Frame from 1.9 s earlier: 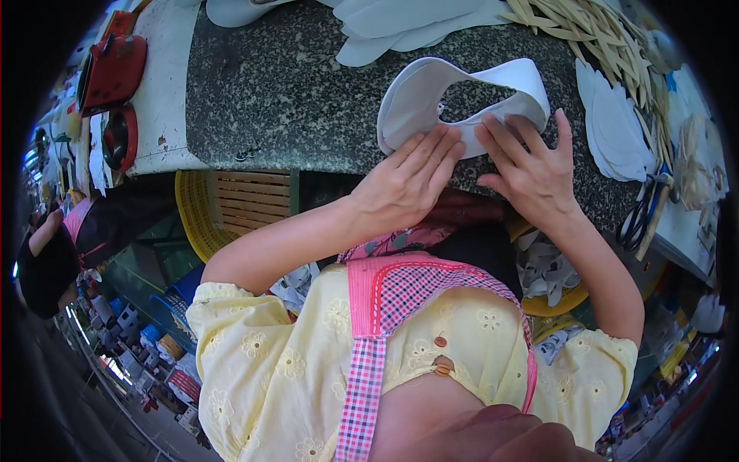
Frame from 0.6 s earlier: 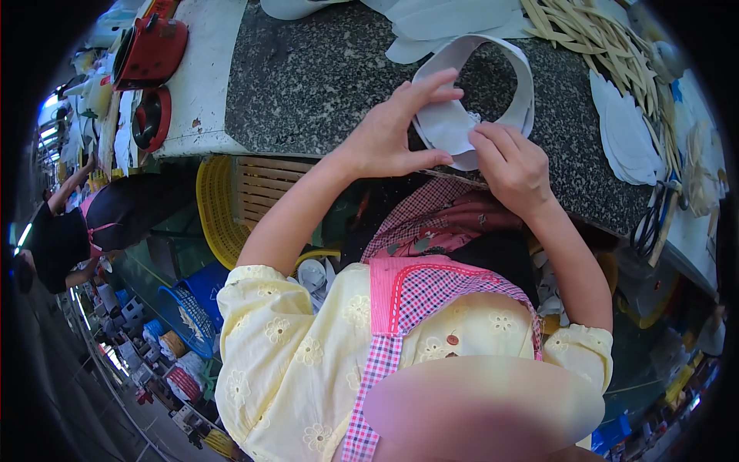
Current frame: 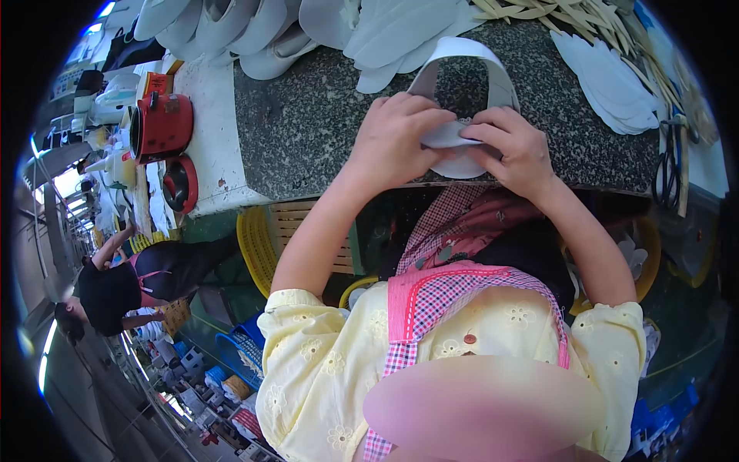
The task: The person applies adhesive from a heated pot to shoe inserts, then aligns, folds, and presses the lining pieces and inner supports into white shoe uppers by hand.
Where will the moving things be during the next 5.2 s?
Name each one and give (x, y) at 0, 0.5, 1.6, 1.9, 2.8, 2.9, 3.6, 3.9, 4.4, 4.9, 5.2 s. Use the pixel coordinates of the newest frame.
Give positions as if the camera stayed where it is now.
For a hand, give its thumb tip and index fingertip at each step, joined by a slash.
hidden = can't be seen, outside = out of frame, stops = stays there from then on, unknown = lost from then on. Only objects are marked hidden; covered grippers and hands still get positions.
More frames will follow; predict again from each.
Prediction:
white shoe upper with rhinestone bow: (457, 129) (464, 129) (467, 135) (469, 136) (470, 128) (469, 128) (473, 126) (485, 112) (489, 98) (491, 90) (499, 101)
left hand: (444, 150)/(451, 115) (452, 144)/(455, 118) (479, 216)/(472, 160) (478, 215)/(484, 164) (480, 200)/(484, 163) (479, 198)/(484, 161) (482, 195)/(485, 164) (420, 143)/(453, 120) (441, 149)/(445, 122) (462, 145)/(452, 130) (464, 133)/(463, 129)
right hand: (478, 143)/(473, 134) (485, 136)/(485, 131) (517, 173)/(500, 145) (532, 138)/(514, 124) (506, 104)/(495, 58) (507, 103)/(496, 59) (493, 149)/(500, 118) (482, 190)/(456, 155) (487, 141)/(483, 128) (484, 130)/(487, 123) (485, 188)/(480, 155)

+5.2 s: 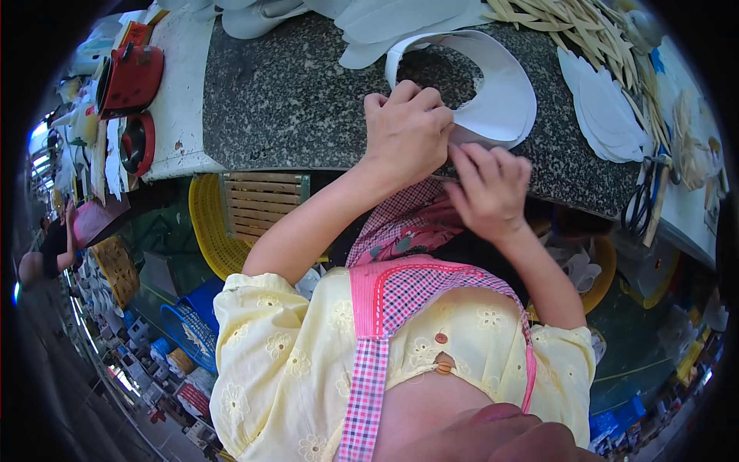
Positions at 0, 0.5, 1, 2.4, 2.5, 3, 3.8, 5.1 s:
white shoe upper with rhinestone bow: (490, 102) (494, 101) (519, 121) (510, 113) (511, 114) (504, 112) (499, 103) (536, 132)
left hand: (445, 127)/(445, 123) (441, 110)/(441, 105) (463, 121)/(466, 117) (444, 108)/(451, 99) (444, 104)/(450, 98) (439, 110)/(449, 98) (430, 138)/(446, 114) (522, 164)/(544, 143)
right hand: (455, 185)/(458, 152) (447, 179)/(444, 144) (453, 186)/(454, 161) (442, 179)/(446, 131) (442, 179)/(446, 131) (441, 178)/(446, 130) (458, 162)/(455, 116) (553, 162)/(560, 145)

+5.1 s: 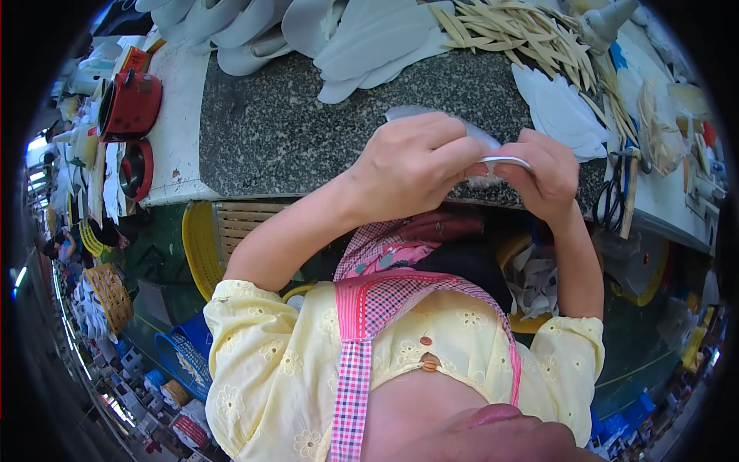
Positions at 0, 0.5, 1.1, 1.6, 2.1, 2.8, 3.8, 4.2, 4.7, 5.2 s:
white shoe upper with rhinestone bow: (478, 141) (479, 160) (476, 190) (450, 216) (435, 208) (443, 140) (501, 161) (505, 253) (490, 142) (451, 106)
left hand: (469, 170)/(483, 149) (440, 119)/(450, 112) (489, 170)/(459, 145) (465, 209)/(426, 194) (434, 199)/(433, 187) (477, 82)/(455, 84) (548, 103)/(533, 79) (593, 196)/(506, 183) (478, 204)/(501, 148) (430, 147)/(456, 143)
right hand: (497, 164)/(502, 149) (515, 166)/(504, 160) (497, 177)/(481, 164) (492, 221)/(483, 213) (476, 209)/(467, 202) (478, 256)/(472, 222) (569, 217)/(536, 243) (570, 246)/(558, 198) (530, 172)/(516, 172) (476, 157)/(468, 144)

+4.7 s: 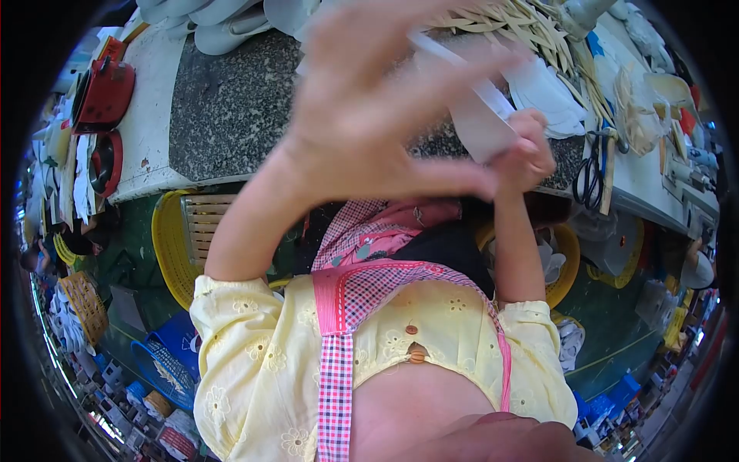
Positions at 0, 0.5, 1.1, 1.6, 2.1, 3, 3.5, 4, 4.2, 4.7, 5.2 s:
white shoe upper with rhinestone bow: (476, 106) (434, 76) (441, 109) (437, 88) (438, 73) (440, 89) (434, 89) (429, 117) (424, 122) (424, 143) (427, 125)
left hand: (479, 145)/(509, 74) (412, 115)/(440, 110) (379, 161)/(389, 139) (379, 153)/(385, 143) (393, 138)/(397, 132) (399, 129)/(397, 126) (398, 133)/(388, 129) (395, 143)/(396, 135) (392, 146)/(396, 137) (384, 166)/(398, 151) (379, 159)/(397, 133)
right hand: (519, 132)/(502, 138) (458, 129)/(450, 115) (432, 153)/(426, 135) (423, 149)/(418, 138) (424, 136)/(423, 124) (412, 129)/(413, 118) (414, 123)/(415, 110) (411, 141)/(408, 129) (411, 145)/(407, 133) (412, 169)/(406, 155) (417, 155)/(405, 126)

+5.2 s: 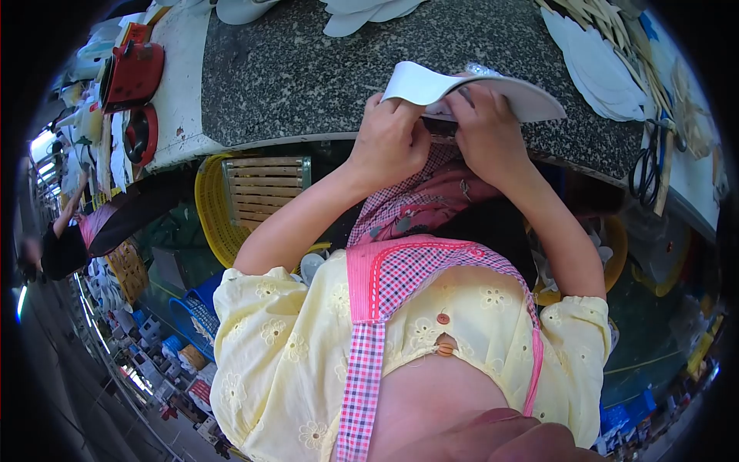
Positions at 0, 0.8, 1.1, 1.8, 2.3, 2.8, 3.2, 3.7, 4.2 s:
white shoe upper with rhinestone bow: (471, 88) (472, 74) (471, 75) (470, 109) (489, 108) (500, 71) (462, 62) (431, 74) (436, 72)
left hand: (417, 123)/(436, 95) (418, 119)/(425, 93) (419, 121)/(439, 77) (419, 134)/(426, 119) (402, 154)/(428, 144) (423, 97)/(417, 31) (403, 115)/(421, 86) (401, 121)/(398, 110) (405, 125)/(393, 110)
right hand: (461, 121)/(447, 88) (457, 113)/(445, 89) (455, 127)/(440, 106) (477, 143)/(457, 123) (476, 141)/(461, 123) (443, 117)/(445, 85) (452, 121)/(454, 110) (480, 141)/(487, 124) (456, 138)/(454, 130)

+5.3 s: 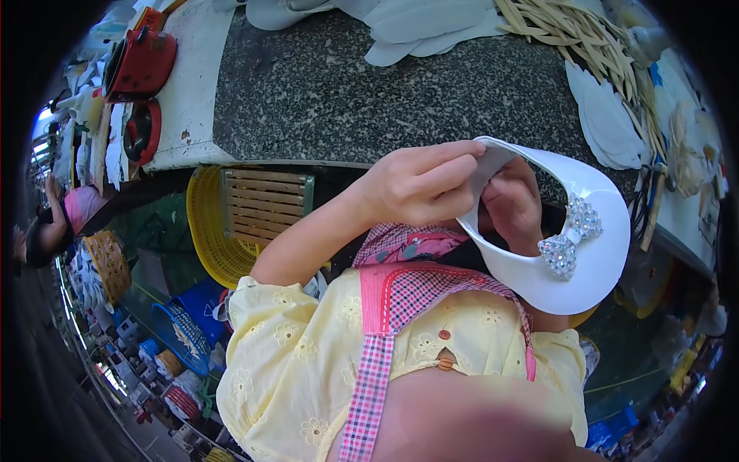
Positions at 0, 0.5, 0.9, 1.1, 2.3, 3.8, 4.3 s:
white shoe upper with rhinestone bow: (554, 237) (560, 232) (556, 175) (498, 99) hidden hidden hidden
left hand: (453, 183)/(453, 186) (452, 180)/(452, 181) (450, 168)/(458, 161) (453, 157)/(460, 134) (507, 182)/(513, 175) unknown
right hand: (495, 184)/(481, 148) (494, 182)/(484, 147) (499, 170)/(480, 149) (498, 168)/(476, 159) (631, 293)/(640, 289) unknown

